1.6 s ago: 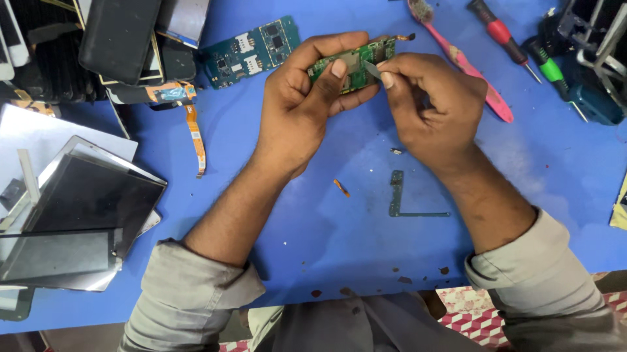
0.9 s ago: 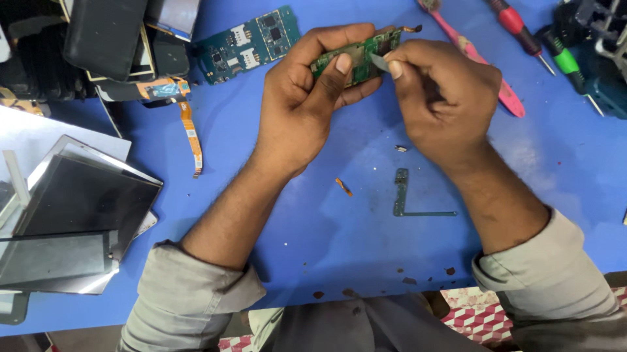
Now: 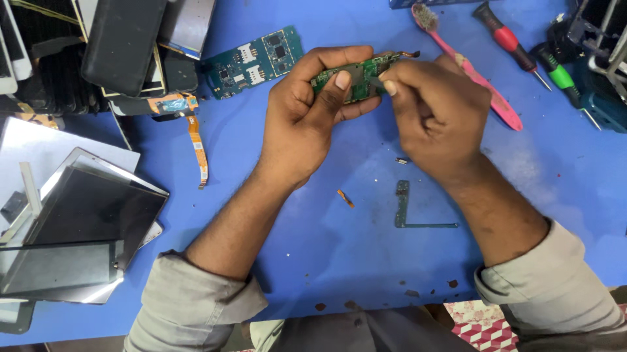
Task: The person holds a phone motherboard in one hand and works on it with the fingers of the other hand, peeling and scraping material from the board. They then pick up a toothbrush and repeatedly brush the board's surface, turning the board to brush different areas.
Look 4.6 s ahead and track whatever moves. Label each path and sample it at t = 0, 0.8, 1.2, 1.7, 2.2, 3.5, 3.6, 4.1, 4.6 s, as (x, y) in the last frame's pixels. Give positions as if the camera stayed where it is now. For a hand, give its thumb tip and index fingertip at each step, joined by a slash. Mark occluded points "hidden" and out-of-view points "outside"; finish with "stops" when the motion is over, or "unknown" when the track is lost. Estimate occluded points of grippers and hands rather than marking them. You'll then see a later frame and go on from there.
small metal scalpel blade: (380, 85) (376, 78) (378, 70) (380, 74) (379, 76) hidden hidden hidden hidden
left hand: (346, 73)/(366, 51) (348, 64)/(362, 49) (348, 57)/(361, 46) (351, 61)/(363, 51) (352, 62)/(361, 54) (351, 62)/(362, 54) (352, 62)/(362, 54) (353, 60)/(363, 55) (360, 59)/(364, 48)
right hand: (392, 75)/(393, 72) (394, 72)/(391, 73) (397, 67)/(392, 70) (397, 66)/(392, 67) (397, 70)/(391, 66) (397, 73)/(390, 67) (396, 74)/(389, 67) (396, 74)/(387, 69) (391, 65)/(392, 58)

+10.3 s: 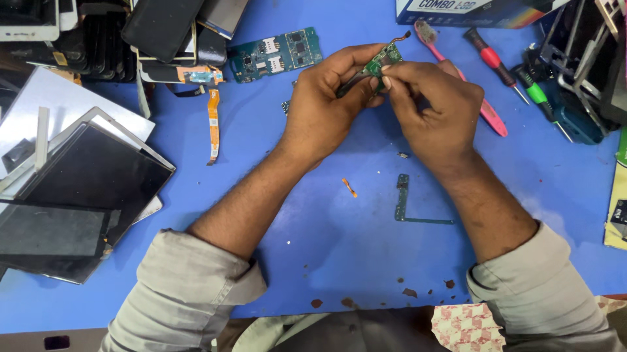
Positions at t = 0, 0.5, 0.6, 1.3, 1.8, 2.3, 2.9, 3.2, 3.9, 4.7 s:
right hand: (389, 79)/(390, 72) (390, 77)/(394, 71) (393, 77)/(395, 71) (391, 76)/(394, 73) (394, 73)/(401, 75) (393, 74)/(403, 75) (404, 70)/(399, 66) (396, 72)/(393, 68) (391, 78)/(388, 70) (395, 77)/(392, 70)

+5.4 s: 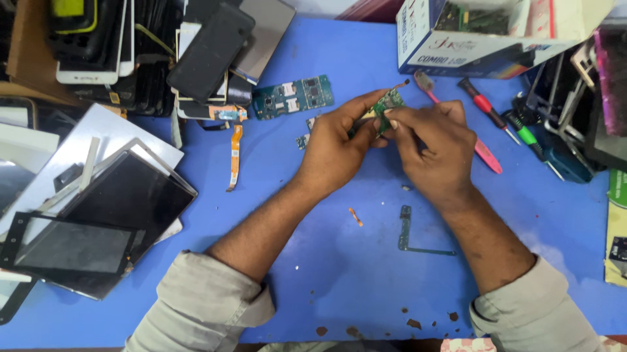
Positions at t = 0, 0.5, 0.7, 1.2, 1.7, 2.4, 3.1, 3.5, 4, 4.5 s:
green phone motherboard: (380, 115) (382, 114) (380, 114) (387, 113) (398, 117) (393, 114) (384, 108) (385, 104) (381, 100) (379, 102)
pink toothbrush: (458, 122) (458, 122) (458, 122) (458, 122) (458, 122) (458, 122) (459, 121) (463, 120) (438, 119) (436, 117)
left hand: (378, 121)/(388, 91) (378, 122)/(389, 92) (380, 123)/(389, 93) (384, 122)/(395, 91) (393, 125)/(399, 92) (394, 123)/(398, 90) (381, 112)/(386, 84) (383, 109)/(387, 80) (379, 105)/(383, 77) (371, 104)/(376, 77)
right hand: (395, 120)/(392, 112) (394, 120)/(392, 111) (396, 119)/(394, 110) (403, 117)/(400, 110) (410, 117)/(407, 112) (411, 116)/(410, 116) (455, 99)/(456, 102) (450, 100)/(458, 101) (413, 110)/(422, 105) (415, 113)/(408, 103)

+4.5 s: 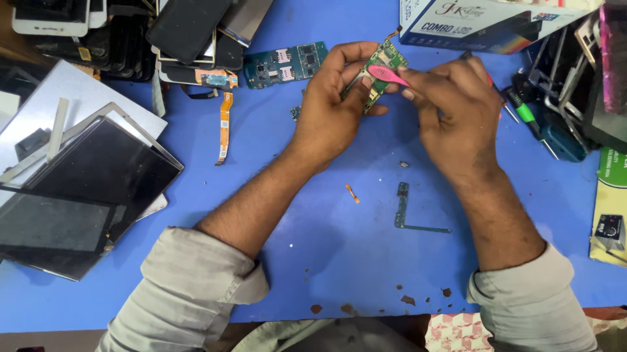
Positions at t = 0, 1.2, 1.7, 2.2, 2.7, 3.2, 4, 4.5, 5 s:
green phone motherboard: (376, 76) (388, 73) (388, 79) (385, 79) (391, 81) (387, 82) (392, 85) (393, 89) (387, 90)
pink toothbrush: (436, 92) (462, 86) (453, 89) (438, 98) (466, 86) (447, 94) (471, 85) (461, 86) (438, 101)
left hand: (368, 79)/(374, 50) (381, 83)/(396, 51) (382, 94)/(395, 58) (381, 97)/(392, 57) (384, 97)/(397, 61) (382, 96)/(396, 64) (385, 97)/(401, 65) (384, 99)/(401, 71) (383, 99)/(396, 71)
right hand: (413, 89)/(407, 77) (444, 90)/(434, 87) (424, 89)/(421, 84) (428, 90)/(426, 91) (427, 85)/(430, 86) (430, 89)/(428, 90) (436, 78)/(439, 82) (433, 77)/(439, 83) (421, 84)/(426, 83)

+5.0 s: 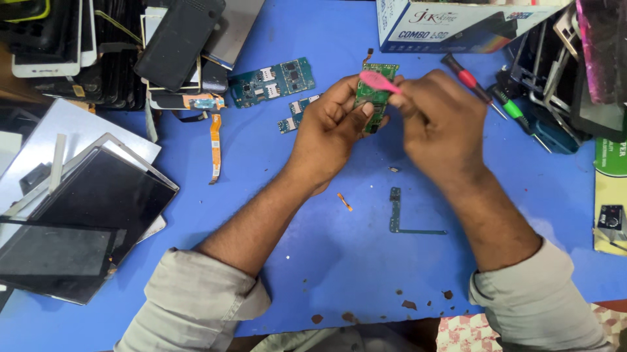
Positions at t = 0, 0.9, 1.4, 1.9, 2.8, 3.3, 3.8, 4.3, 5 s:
green phone motherboard: (374, 97) (372, 98) (368, 94) (370, 91) (369, 90) (365, 87) (364, 87) (363, 85) (358, 80)
pink toothbrush: (423, 104) (434, 93) (438, 90) (430, 91) (444, 85) (413, 104) (436, 91) (432, 95) (424, 101)
left hand: (371, 106)/(382, 77) (370, 105)/(382, 81) (367, 100)/(378, 80) (367, 97)/(379, 73) (367, 99)/(380, 69) (364, 95)/(378, 67) (363, 94)/(376, 66) (362, 97)/(375, 64) (356, 90)/(369, 62)
right hand: (406, 88)/(411, 86) (405, 81)/(413, 86) (404, 88)/(410, 83) (412, 85)/(411, 74) (414, 78)/(415, 86) (394, 93)/(400, 97) (410, 83)/(415, 95) (400, 90)/(409, 99) (399, 93)/(410, 100)

